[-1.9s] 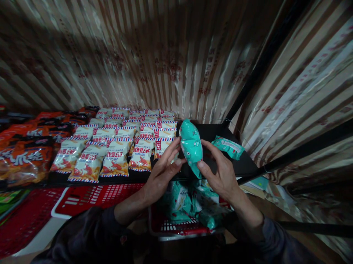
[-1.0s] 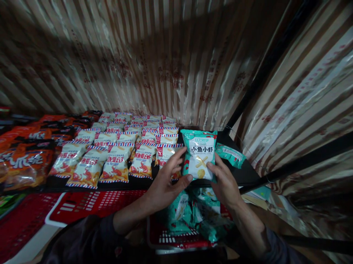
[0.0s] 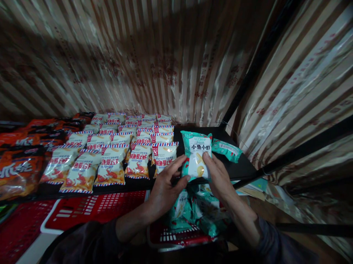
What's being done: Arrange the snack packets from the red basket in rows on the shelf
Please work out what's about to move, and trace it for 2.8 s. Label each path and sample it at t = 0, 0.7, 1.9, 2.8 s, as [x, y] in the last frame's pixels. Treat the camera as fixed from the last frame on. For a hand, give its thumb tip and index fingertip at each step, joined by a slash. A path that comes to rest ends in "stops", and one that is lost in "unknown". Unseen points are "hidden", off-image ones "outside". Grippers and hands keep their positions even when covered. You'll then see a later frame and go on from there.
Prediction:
teal and white snack packet: [197, 155] [200, 154] [205, 138] [202, 139]
left hand: [188, 176]/[187, 157] [188, 174]/[188, 161] [196, 153]/[190, 153] [195, 153]/[191, 149]
right hand: [204, 153]/[196, 150] [206, 151]/[196, 150] [205, 150]/[204, 144] [208, 149]/[205, 147]

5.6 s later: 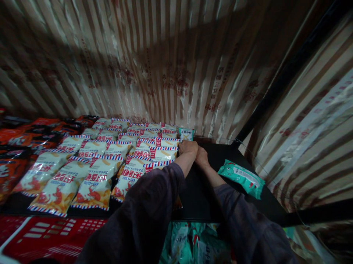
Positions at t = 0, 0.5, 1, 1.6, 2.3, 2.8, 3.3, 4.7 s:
left hand: [197, 136]/[192, 135] [197, 142]/[197, 140] [199, 186]/[209, 176] [165, 192]/[170, 174] [162, 191]/[168, 176] [165, 194]/[168, 176] [165, 195]/[169, 176] outside/[191, 261]

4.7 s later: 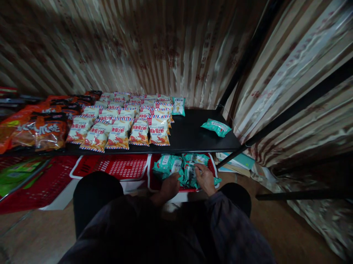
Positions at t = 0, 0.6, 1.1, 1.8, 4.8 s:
teal and white snack packet: [191, 174] [193, 173] [193, 171] [190, 165] [185, 157]
left hand: [178, 182]/[182, 176] [198, 189]/[201, 179] [192, 178]/[194, 173] [180, 160]/[177, 167] [181, 162]/[180, 162]
right hand: [197, 167]/[193, 164] [202, 171]/[200, 172] [202, 165]/[201, 161] [202, 160]/[199, 160] [193, 159]/[191, 158]

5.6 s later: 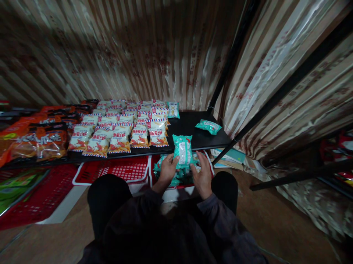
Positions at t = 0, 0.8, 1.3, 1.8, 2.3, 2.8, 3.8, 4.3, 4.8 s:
teal and white snack packet: [183, 151] [189, 149] [192, 152] [189, 149] [190, 149] [190, 145] [181, 115] [176, 110] [176, 112]
left hand: [181, 156]/[180, 155] [193, 170]/[196, 160] [183, 160]/[181, 158] [183, 158]/[179, 155] [183, 158]/[181, 153] [188, 148]/[183, 142] [176, 117]/[171, 111] stops
right hand: [191, 164]/[194, 153] [197, 160]/[192, 158] [200, 156]/[195, 155] [193, 161]/[195, 155] [195, 159]/[196, 155] [194, 154]/[193, 150] [183, 116]/[185, 112] [179, 112]/[181, 107] [179, 114]/[181, 108]

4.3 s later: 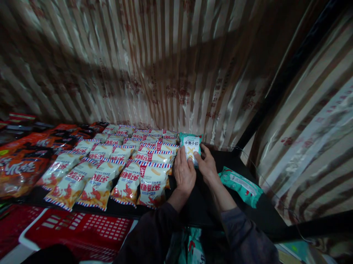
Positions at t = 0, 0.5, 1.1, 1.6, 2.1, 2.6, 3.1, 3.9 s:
left hand: [189, 158]/[183, 147] [191, 160]/[182, 148] [188, 163]/[182, 151] [188, 164]/[183, 152] [187, 165]/[182, 153] stops
right hand: [194, 152]/[199, 144] [194, 153]/[197, 145] [189, 156]/[192, 149] [189, 157]/[192, 150] [190, 157]/[193, 150] [196, 156]/[195, 151] [190, 144]/[191, 142] [188, 144]/[192, 140]

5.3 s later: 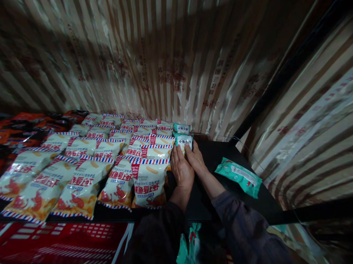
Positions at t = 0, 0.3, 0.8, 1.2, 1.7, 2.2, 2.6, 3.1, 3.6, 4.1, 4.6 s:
right hand: [186, 143]/[189, 139] [185, 144]/[188, 138] [186, 144]/[188, 139] [187, 143]/[190, 139] [189, 149]/[193, 142] [187, 152]/[188, 145] stops

